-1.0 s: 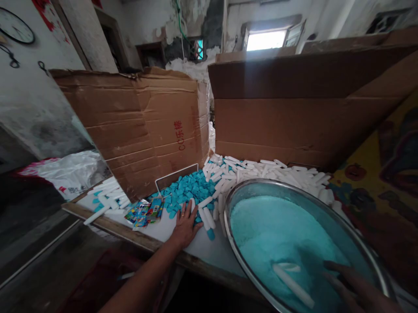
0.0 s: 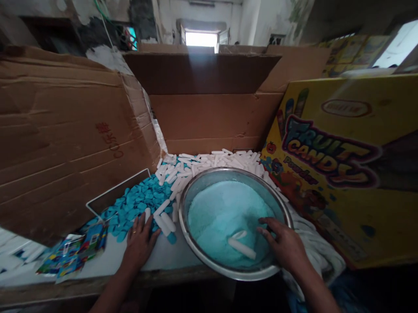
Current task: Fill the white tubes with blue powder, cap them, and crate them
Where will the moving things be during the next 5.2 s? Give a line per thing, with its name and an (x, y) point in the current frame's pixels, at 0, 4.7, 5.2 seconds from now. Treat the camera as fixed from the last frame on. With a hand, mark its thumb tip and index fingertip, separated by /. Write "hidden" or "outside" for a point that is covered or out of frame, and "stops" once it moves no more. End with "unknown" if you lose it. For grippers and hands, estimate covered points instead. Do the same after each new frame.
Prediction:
right hand: (260, 226)/(256, 222) (244, 221)/(242, 220) (244, 220)/(242, 220)

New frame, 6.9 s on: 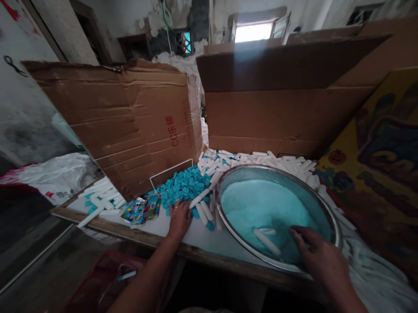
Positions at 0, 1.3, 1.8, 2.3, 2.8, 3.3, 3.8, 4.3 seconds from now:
white plastic tube: hidden (224, 233) (223, 237) (209, 232) (204, 232) (203, 233) (195, 219) (191, 225)
white plastic tube: (267, 243) (267, 243) (267, 243) (261, 236) (261, 227) (260, 231) (261, 224) (251, 214)
left hand: (189, 209)/(191, 202) (221, 241)/(223, 232) (223, 244)/(227, 232) (213, 240)/(212, 229) (208, 238)/(209, 232) (205, 236)/(207, 228) (196, 220)/(198, 215) (250, 223)/(254, 213)
right hand: (293, 231)/(289, 230) (276, 236)/(266, 231) (224, 241)/(223, 240) (267, 247)/(270, 249) (268, 224)/(266, 230) (260, 230)/(255, 228) (257, 224)/(252, 222) (249, 209)/(252, 220)

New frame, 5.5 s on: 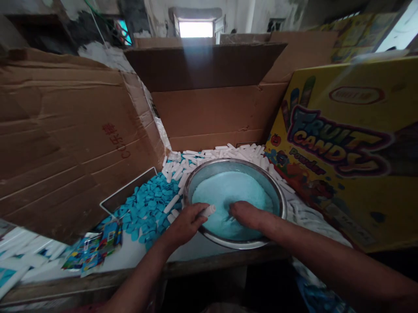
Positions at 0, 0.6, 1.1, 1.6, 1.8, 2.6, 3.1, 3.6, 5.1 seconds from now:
white plastic tube: (207, 212) (219, 211) (222, 212) (222, 214) (220, 215) (149, 231) (138, 266) (156, 270) (165, 289)
small white scoop: hidden (240, 198) (236, 200) (237, 203) (241, 202) (239, 219) stops
blue tube cap: hidden hidden hidden hidden hidden hidden hidden (171, 258) (173, 279)
left hand: (206, 217)/(212, 208) (219, 218)/(225, 211) (222, 220)/(223, 222) (221, 222)/(226, 221) (221, 224)/(226, 217) (158, 231)/(161, 226) (147, 264)/(150, 259) (163, 275)/(170, 256) (163, 293)/(168, 285)
right hand: (237, 216)/(235, 222) (245, 199)/(236, 200) (241, 199)/(233, 202) (241, 200)/(234, 206) (244, 204)/(235, 203) (209, 265)/(204, 271) (187, 238)/(181, 239) (175, 262)/(171, 266) (173, 283)/(176, 286)

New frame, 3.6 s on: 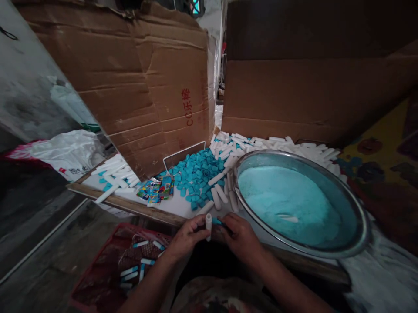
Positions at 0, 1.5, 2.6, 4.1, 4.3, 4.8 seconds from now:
white plastic tube: (208, 226) (206, 243) (177, 227) (185, 231) (188, 233) (197, 243)
blue tube cap: (217, 223) (213, 239) (182, 219) (193, 225) (196, 228) (202, 240)
blue tube cap: hidden hidden (200, 208) (198, 219) (202, 222) (206, 238)
left hand: (212, 233)/(216, 221) (203, 246)/(206, 242) (187, 226)/(181, 232) (190, 233)/(189, 232) (191, 237)/(190, 235) (192, 250)/(195, 243)
right hand: (221, 227)/(216, 229) (214, 243)/(217, 246) (206, 208)/(203, 208) (199, 222)/(201, 220) (202, 224)/(202, 220) (201, 242)/(204, 241)

